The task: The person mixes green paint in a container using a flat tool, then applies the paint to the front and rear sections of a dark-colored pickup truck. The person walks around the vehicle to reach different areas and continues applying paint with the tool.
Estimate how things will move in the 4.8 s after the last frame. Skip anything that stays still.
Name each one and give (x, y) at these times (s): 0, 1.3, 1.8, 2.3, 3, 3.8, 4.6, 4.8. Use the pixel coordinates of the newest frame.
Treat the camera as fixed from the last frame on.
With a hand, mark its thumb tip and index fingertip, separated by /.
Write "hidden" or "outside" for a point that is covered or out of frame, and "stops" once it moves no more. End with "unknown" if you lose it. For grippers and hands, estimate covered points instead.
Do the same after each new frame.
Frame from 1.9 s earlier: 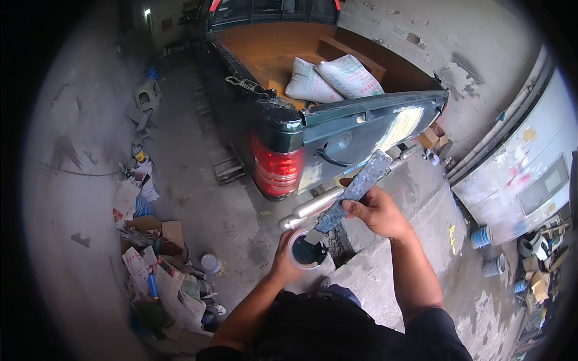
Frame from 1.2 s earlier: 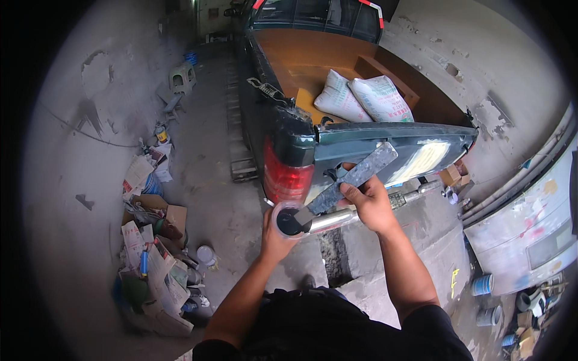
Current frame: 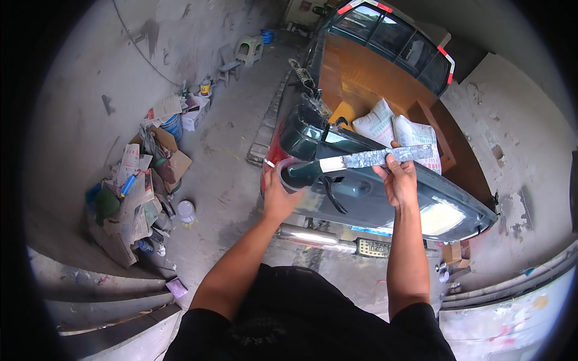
clear plastic cup of dark green paint: (293, 175) (303, 186) (311, 176) (316, 174) (317, 174) (309, 179) (294, 234) (294, 232)
flat paint-stained mixing stick: (363, 160) (346, 137) (355, 125) (355, 116) (354, 113) (365, 129) (357, 193) (360, 192)
cigarette: (269, 163) (276, 171) (280, 169) (285, 169) (285, 169) (277, 172) (272, 214) (271, 213)
left hand: (302, 189)/(284, 163) (310, 199)/(288, 170) (320, 189)/(290, 165) (326, 187)/(291, 166) (326, 187)/(291, 166) (318, 193)/(288, 168) (300, 246)/(282, 213) (303, 245)/(282, 212)
right hand: (389, 155)/(390, 144) (343, 138)/(342, 126) (365, 111)/(365, 98) (369, 95)/(367, 81) (368, 92)/(368, 77) (371, 123)/(371, 106) (347, 203)/(353, 178) (352, 199)/(359, 176)

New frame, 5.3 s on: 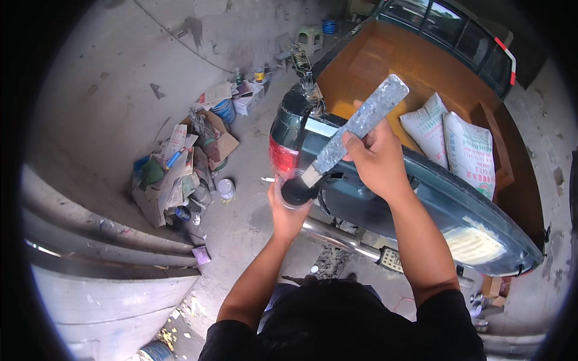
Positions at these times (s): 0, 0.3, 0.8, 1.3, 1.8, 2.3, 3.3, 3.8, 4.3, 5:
clear plastic cup of dark green paint: (296, 190) (300, 175) (300, 171) (292, 180) (316, 252) (414, 315) (488, 329) (502, 325) (514, 304) (521, 291)
flat paint-stained mixing stick: (350, 132) (338, 93) (334, 91) (330, 105) (373, 205) (478, 291) (520, 330) (531, 323) (541, 302) (545, 281)
cigarette: (267, 180) (269, 177) (270, 175) (262, 175) (288, 226) hidden hidden (508, 310) (517, 290) (521, 287)
left hand: (309, 201)/(277, 176) (317, 182)/(282, 167) (317, 179)/(283, 165) (311, 190)/(270, 169) (326, 263)/(296, 226) (416, 324)/(426, 302) (482, 333)/(498, 317) (497, 332)/(508, 313) (510, 310)/(519, 293) (519, 295)/(524, 286)
right hand: (346, 137)/(355, 110) (339, 97)/(339, 68) (336, 76)/(336, 68) (328, 105)/(326, 77) (362, 224)/(363, 183) (473, 304)/(483, 280) (520, 328)/(523, 325) (530, 323)/(534, 317) (540, 303)/(543, 296) (545, 283)/(546, 273)

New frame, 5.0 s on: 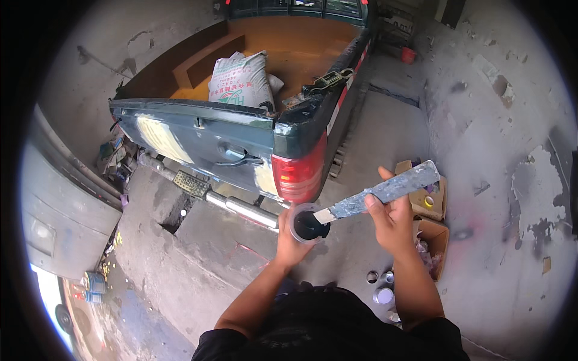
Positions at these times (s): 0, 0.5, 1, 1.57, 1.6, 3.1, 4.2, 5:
clear plastic cup of dark green paint: (308, 224) (303, 204) (298, 193) (296, 177) (296, 177) (303, 185) (414, 217) (415, 140)
flat paint-stained mixing stick: (373, 195) (363, 172) (347, 159) (355, 146) (355, 146) (354, 152) (450, 167) (441, 118)
cigarette: (285, 206) (278, 191) (271, 181) (268, 171) (268, 172) (275, 176) (406, 191) (400, 131)
left hand: (317, 238)/(296, 205) (313, 217)/(286, 187) (309, 207)/(276, 179) (307, 189)/(273, 168) (307, 189)/(272, 167) (313, 199)/(278, 172) (412, 232)/(415, 197) (409, 159)/(405, 132)
right hand: (369, 199)/(378, 174) (362, 169)/(370, 147) (352, 146)/(362, 131) (384, 131)/(388, 118) (385, 131)/(389, 118) (376, 134)/(383, 116) (430, 187)/(422, 176) (431, 118)/(422, 119)

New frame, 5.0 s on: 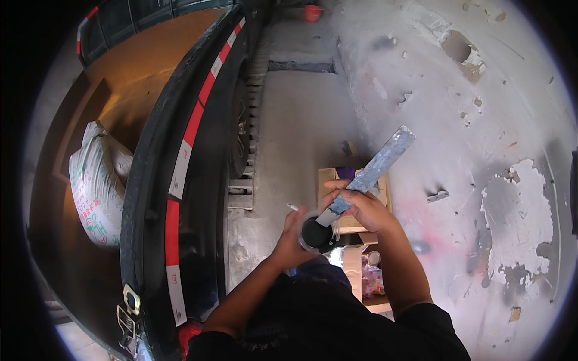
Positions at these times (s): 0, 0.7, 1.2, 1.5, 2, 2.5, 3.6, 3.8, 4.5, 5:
clear plastic cup of dark green paint: (318, 232) (347, 125) (361, 94) (356, 78) (352, 46) (345, 29) (327, 7) outside outside outside
flat paint-stained mixing stick: (366, 179) (375, 99) (390, 81) (385, 69) (374, 39) (363, 24) (341, 2) outside outside outside
cigarette: (293, 207) (301, 83) (331, 4) outside outside outside outside outside outside outside
left hand: (316, 252)/(302, 206) (314, 112)/(311, 84) outside/(332, 4) outside outside outside outside outside outside outside
right hand: (343, 191)/(327, 185) (363, 103)/(354, 103) (381, 79)/(375, 83) (378, 67)/(373, 71) (368, 38)/(365, 42) (359, 22)/(357, 26) (338, 2)/(336, 4) outside outside outside

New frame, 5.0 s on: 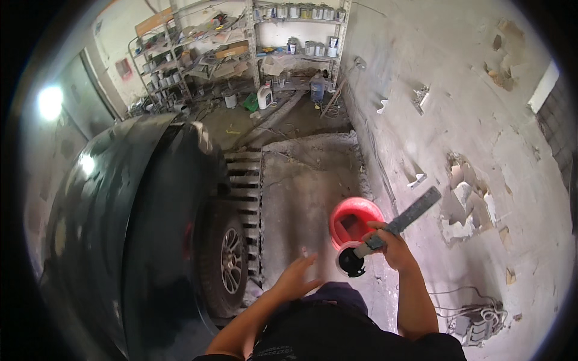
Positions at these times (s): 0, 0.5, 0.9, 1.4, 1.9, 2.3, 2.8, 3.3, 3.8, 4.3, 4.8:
clear plastic cup of dark green paint: (351, 260) (311, 146) (293, 111) (285, 87) (285, 67) (261, 59) (247, 60) (257, 43) (251, 53) (253, 53) (257, 48)
flat paint-stained mixing stick: (398, 223) (330, 105) (299, 70) (287, 47) (269, 38) (238, 52) (225, 52) (227, 50) (229, 49) (232, 47) (235, 45)
cigarette: (304, 252) (296, 139) (283, 101) hidden hidden hidden hidden hidden hidden hidden (247, 47)
yellow paint can with pouring lid: (306, 12) (306, 12) (306, 12) (306, 12) (306, 12) (306, 12) (306, 12) (306, 11) (310, 19) (331, 83) (329, 78)
left hand: (320, 282)/(314, 254) (317, 167)/(308, 140) (299, 119)/(290, 100) (289, 93)/(283, 81) (291, 70)/(284, 64) (267, 61)/(260, 55) (252, 62)/(242, 56) (264, 45)/(254, 43) (256, 55)/(244, 51) (258, 55)/(248, 51) (263, 49)/(252, 46)
right hand: (379, 231)/(369, 225) (316, 117)/(308, 119) (288, 79)/(284, 84) (285, 51)/(286, 47) (275, 37)/(271, 35) (295, 53)/(296, 55) (312, 52)/(314, 50) (306, 13)/(313, 9) (316, 19)/(323, 17) (327, 80)/(330, 77) (325, 76)/(325, 72)

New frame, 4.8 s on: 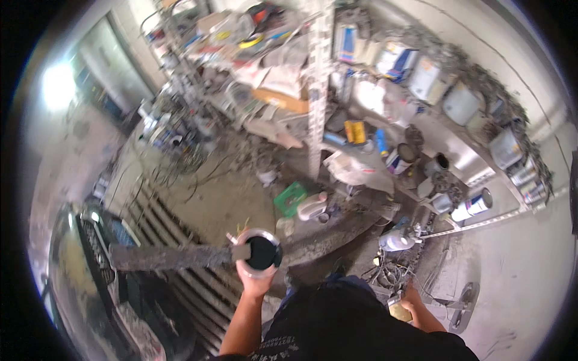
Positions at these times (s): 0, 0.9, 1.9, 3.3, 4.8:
clear plastic cup of dark green paint: (259, 253) (268, 249) (244, 262) (289, 236) (335, 222)
flat paint-stained mixing stick: (181, 257) (200, 242) (190, 256) (208, 223) (293, 143)
cigarette: (231, 238) hidden hidden hidden (304, 205)
yellow paint can with pouring lid: (400, 307) hidden hidden (396, 205) (340, 234)
left hand: (278, 259)/(249, 234) (282, 261)/(261, 236) (264, 270)/(226, 256) (305, 247)/(277, 219) (344, 240)/(311, 206)
right hand: (401, 294)/(411, 276) (388, 282)/(393, 264) (294, 250)/(285, 233) (410, 227)/(419, 168) (377, 238)/(378, 124)

